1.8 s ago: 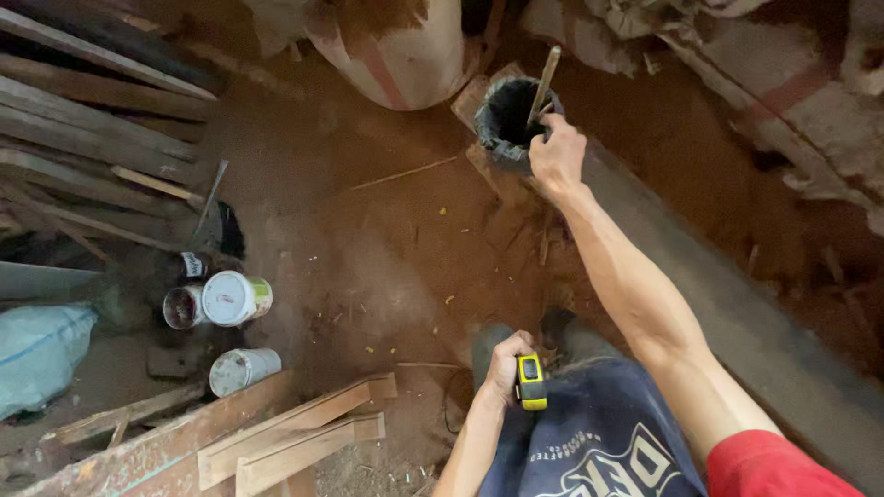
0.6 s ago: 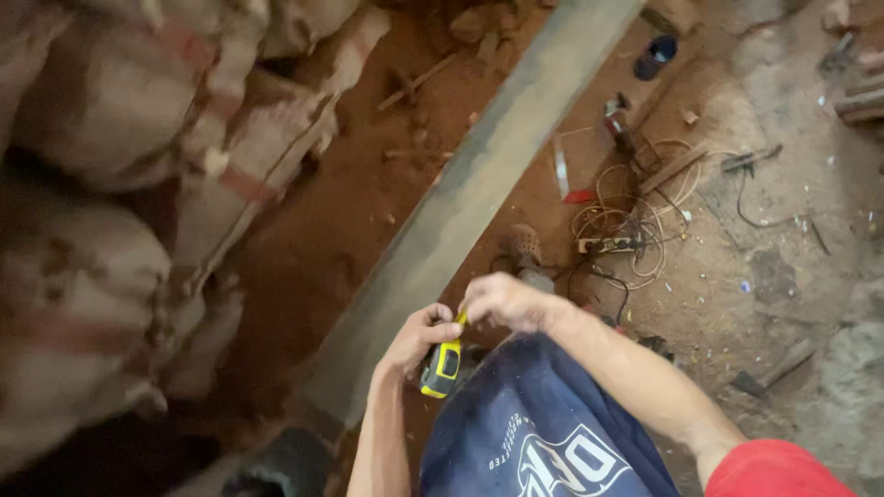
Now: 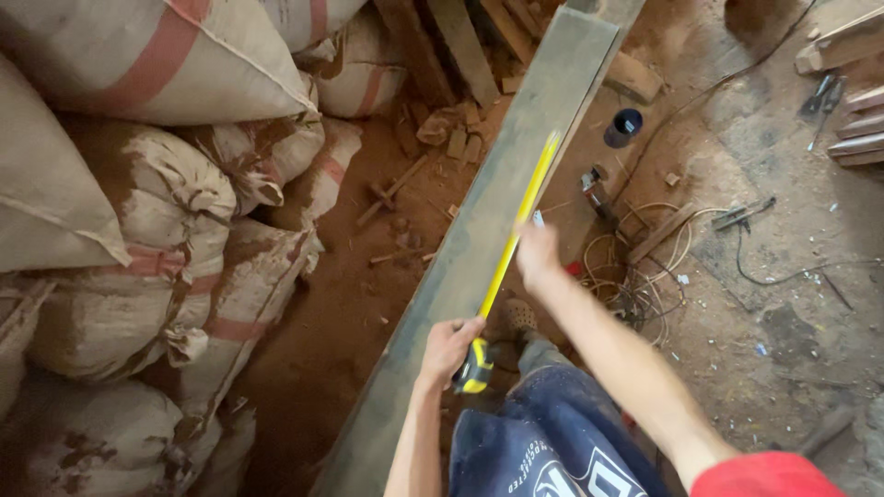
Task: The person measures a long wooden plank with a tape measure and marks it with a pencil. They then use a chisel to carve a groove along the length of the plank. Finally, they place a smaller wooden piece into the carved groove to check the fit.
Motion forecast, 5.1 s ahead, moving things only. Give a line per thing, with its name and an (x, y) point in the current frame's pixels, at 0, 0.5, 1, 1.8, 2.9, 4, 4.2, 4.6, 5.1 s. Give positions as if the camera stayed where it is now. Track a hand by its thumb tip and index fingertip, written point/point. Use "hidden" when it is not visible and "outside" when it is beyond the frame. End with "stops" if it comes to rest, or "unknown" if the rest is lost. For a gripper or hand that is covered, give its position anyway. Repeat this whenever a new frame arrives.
yellow and black tape measure: (474, 366) (467, 323) (453, 336) (406, 407) (474, 387) outside outside outside outside
left hand: (478, 322)/(478, 340) (467, 280)/(466, 294) (448, 293)/(442, 309) (393, 389)/(396, 401) (484, 348)/(477, 362) outside outside outside outside
right hand: (520, 225)/(514, 227) (509, 183)/(505, 199) (508, 185)/(505, 195) (472, 330)/(474, 331) (513, 303)/(503, 306) outside outside outside outside

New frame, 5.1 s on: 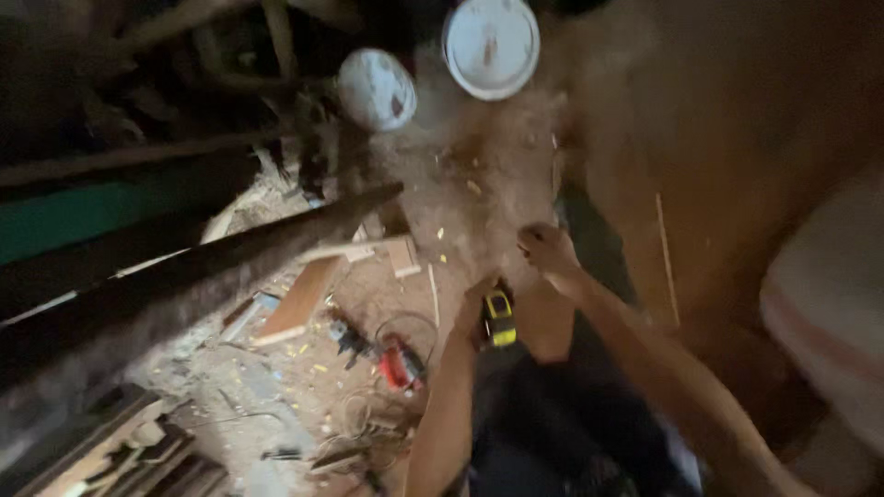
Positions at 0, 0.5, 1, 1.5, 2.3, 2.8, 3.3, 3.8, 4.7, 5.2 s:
yellow and black tape measure: (499, 318) (577, 289) (588, 280) (601, 295) (604, 290) (616, 298) (503, 338) (461, 271) (463, 247) (463, 280)
small white bucket: (383, 102) (383, 102) (383, 102) (383, 102) (617, 174) (602, 235) (472, 262) (410, 221) stops
stained white bucket lid: (376, 88) (376, 88) (614, 150) (701, 160) (701, 160) (701, 160) (701, 160) hidden hidden hidden
left hand: (495, 274)/(504, 285) (553, 251)/(560, 253) (562, 248)/(569, 255) (582, 273)/(579, 274) (588, 260)/(586, 261) (597, 268)/(608, 273) (485, 319)/(491, 321) (445, 263)/(449, 266) (445, 241)/(451, 244) (446, 274)/(451, 276)
right hand: (518, 235)/(522, 252) (573, 214)/(576, 220) (615, 220)/(627, 211) (631, 245)/(628, 230) (626, 199)/(634, 201) (625, 251)/(637, 251) (510, 262)/(510, 257) (462, 233)/(460, 231) (413, 185)/(414, 186) (428, 213)/(428, 210)

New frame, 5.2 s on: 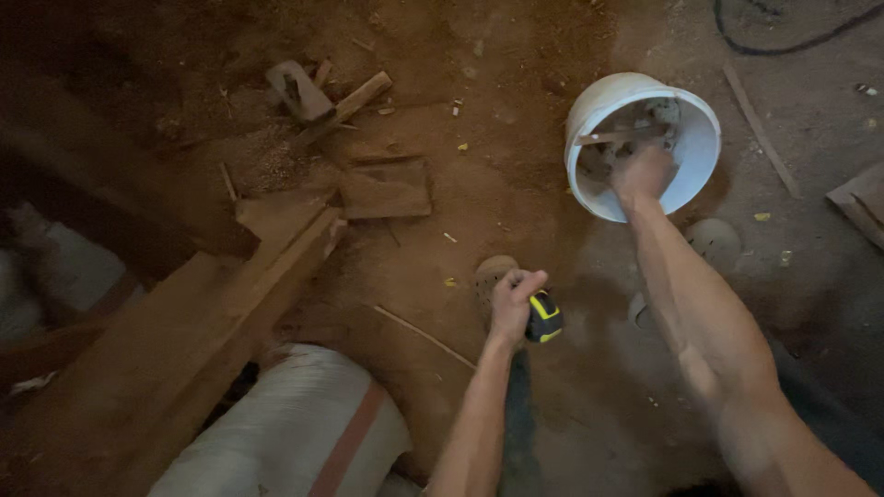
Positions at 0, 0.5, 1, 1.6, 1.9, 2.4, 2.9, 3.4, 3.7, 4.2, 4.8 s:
yellow and black tape measure: (543, 316) (559, 364) hidden hidden hidden hidden hidden hidden hidden hidden hidden
left hand: (540, 274)/(538, 281) (537, 330)/(540, 324) unknown
right hand: (627, 158)/(632, 151) (729, 239)/(718, 233) unknown

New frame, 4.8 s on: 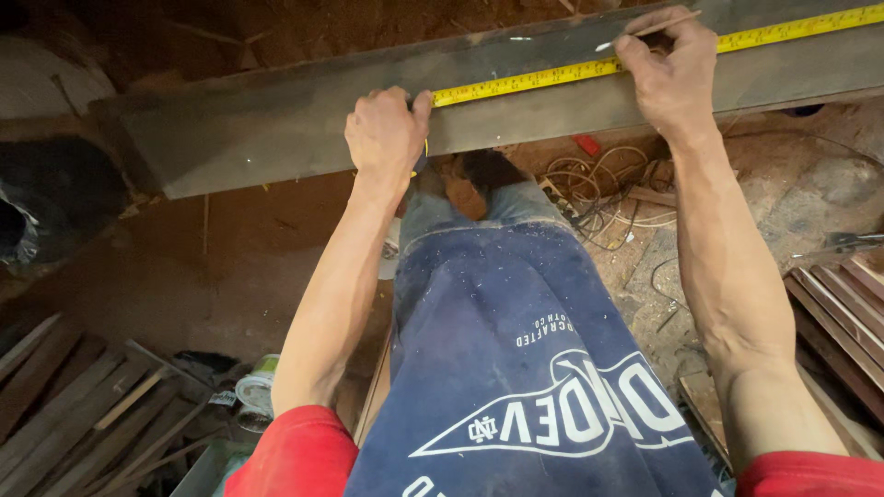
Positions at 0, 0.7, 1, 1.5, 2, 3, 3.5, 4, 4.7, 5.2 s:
yellow and black tape measure: (418, 152) (420, 152) (419, 154) (420, 154) (419, 156) (418, 181) (406, 195) (402, 197) (412, 192) (427, 191)
thin white-tipped marking pencil: (646, 30) (617, 39) (615, 39) (615, 45) (618, 49) (665, 43) (662, 117) (657, 122) (627, 111) (612, 103)
left hand: (426, 95)/(404, 108) (427, 93)/(405, 107) (426, 94)/(404, 106) (427, 95)/(406, 107) (427, 96)/(406, 108) (445, 128)/(427, 132) (443, 162)/(424, 160) (438, 160)/(420, 166) (441, 148)/(416, 154) (441, 138)/(417, 150)
right hand: (625, 43)/(630, 38) (601, 51)/(604, 48) (601, 51)/(602, 47) (605, 52)/(604, 46) (608, 58)/(605, 48) (661, 51)/(668, 38) (643, 119)/(650, 108) (641, 123)/(649, 112) (623, 113)/(626, 104) (606, 103)/(607, 96)

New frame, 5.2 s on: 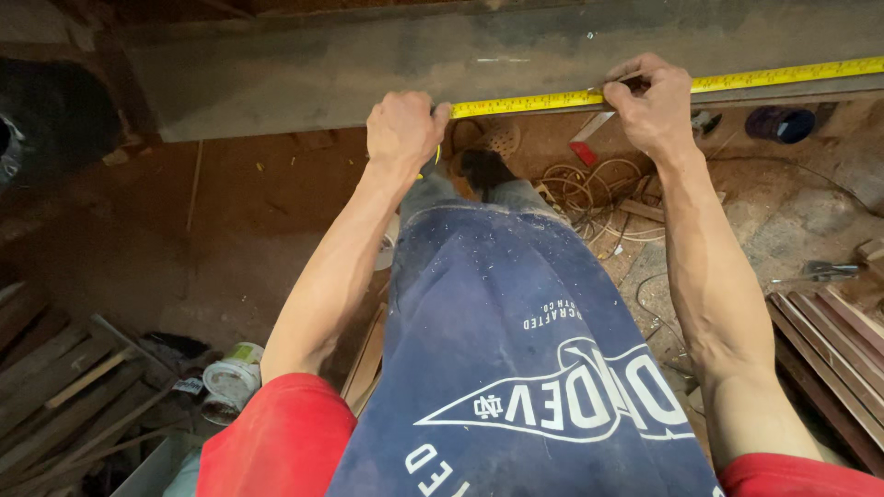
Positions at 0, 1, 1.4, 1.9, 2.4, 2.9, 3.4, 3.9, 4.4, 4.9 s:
yellow and black tape measure: (430, 159) (430, 161) (424, 167) (482, 157) (399, 157) (372, 239) (292, 272) (231, 262) (247, 301) (225, 327)
black plastic-wrapped container: (53, 119) (53, 119) (53, 119) (53, 119) (53, 119) (53, 119) (53, 119) (87, 127) (178, 301) (192, 340)
long metal chisel: hidden hidden hidden hidden outside outside outside outside outside (114, 400)
thin white-tipped marking pencil: (619, 86) (618, 83) (661, 62) (703, 100) (370, 106) (275, 253) hidden hidden hidden hidden
left hand: (448, 105)/(423, 117) (450, 107)/(425, 118) (461, 125)/(438, 129) (509, 112)/(482, 76) (349, 116)/(356, 111) (318, 242)/(334, 222) (249, 273)/(271, 263) (175, 263)/(211, 247) (209, 312)/(209, 310) (208, 344)/(227, 333)
right hand: (613, 85)/(614, 79) (614, 81)/(613, 75) (654, 65)/(659, 52) (697, 109)/(709, 89) (375, 132)/(361, 95) (305, 257)/(264, 239) (104, 193)/(106, 183) (132, 95)/(116, 76) (182, 283)/(163, 264) (111, 407)/(118, 396)

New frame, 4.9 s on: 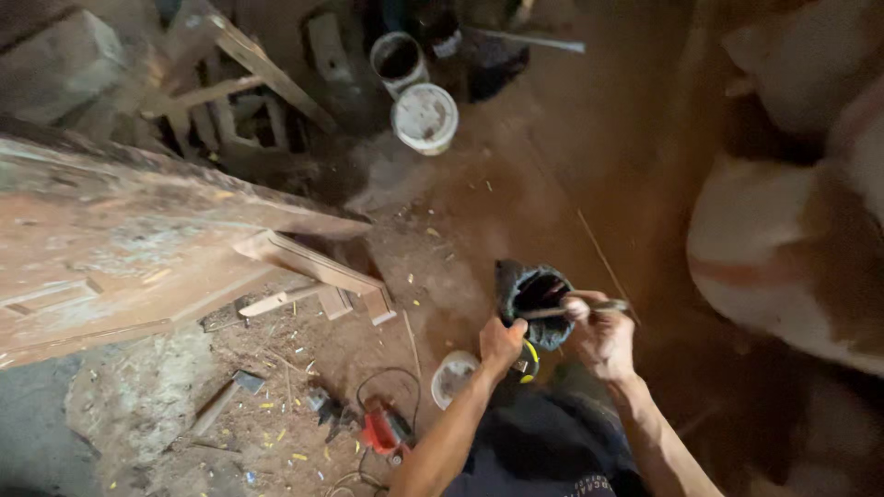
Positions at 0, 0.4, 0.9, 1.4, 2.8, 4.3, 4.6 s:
yellow and black tape measure: (525, 362) (504, 271) (523, 173) (508, 172) hidden hidden hidden
black plastic-wrapped container: (536, 304) (493, 218) (500, 142) (496, 147) (474, 70) hidden hidden
long metal chisel: (573, 309) (568, 171) (552, 90) (542, 114) outside (583, 184) (573, 314)
long wooden strip: hidden hidden hidden hidden hidden (525, 334) (594, 454)
left hand: (521, 322)/(511, 324) (485, 235)/(474, 235) (501, 158)/(489, 171) (492, 153)/(479, 164) (477, 85)/(478, 99) (517, 327)/(512, 310) (576, 454)/(565, 439)
right hand: (570, 302)/(570, 299) (616, 146)/(591, 161) (567, 63)/(560, 64) (549, 78)/(543, 82) outside (544, 211)/(508, 227) (550, 312)/(532, 334)

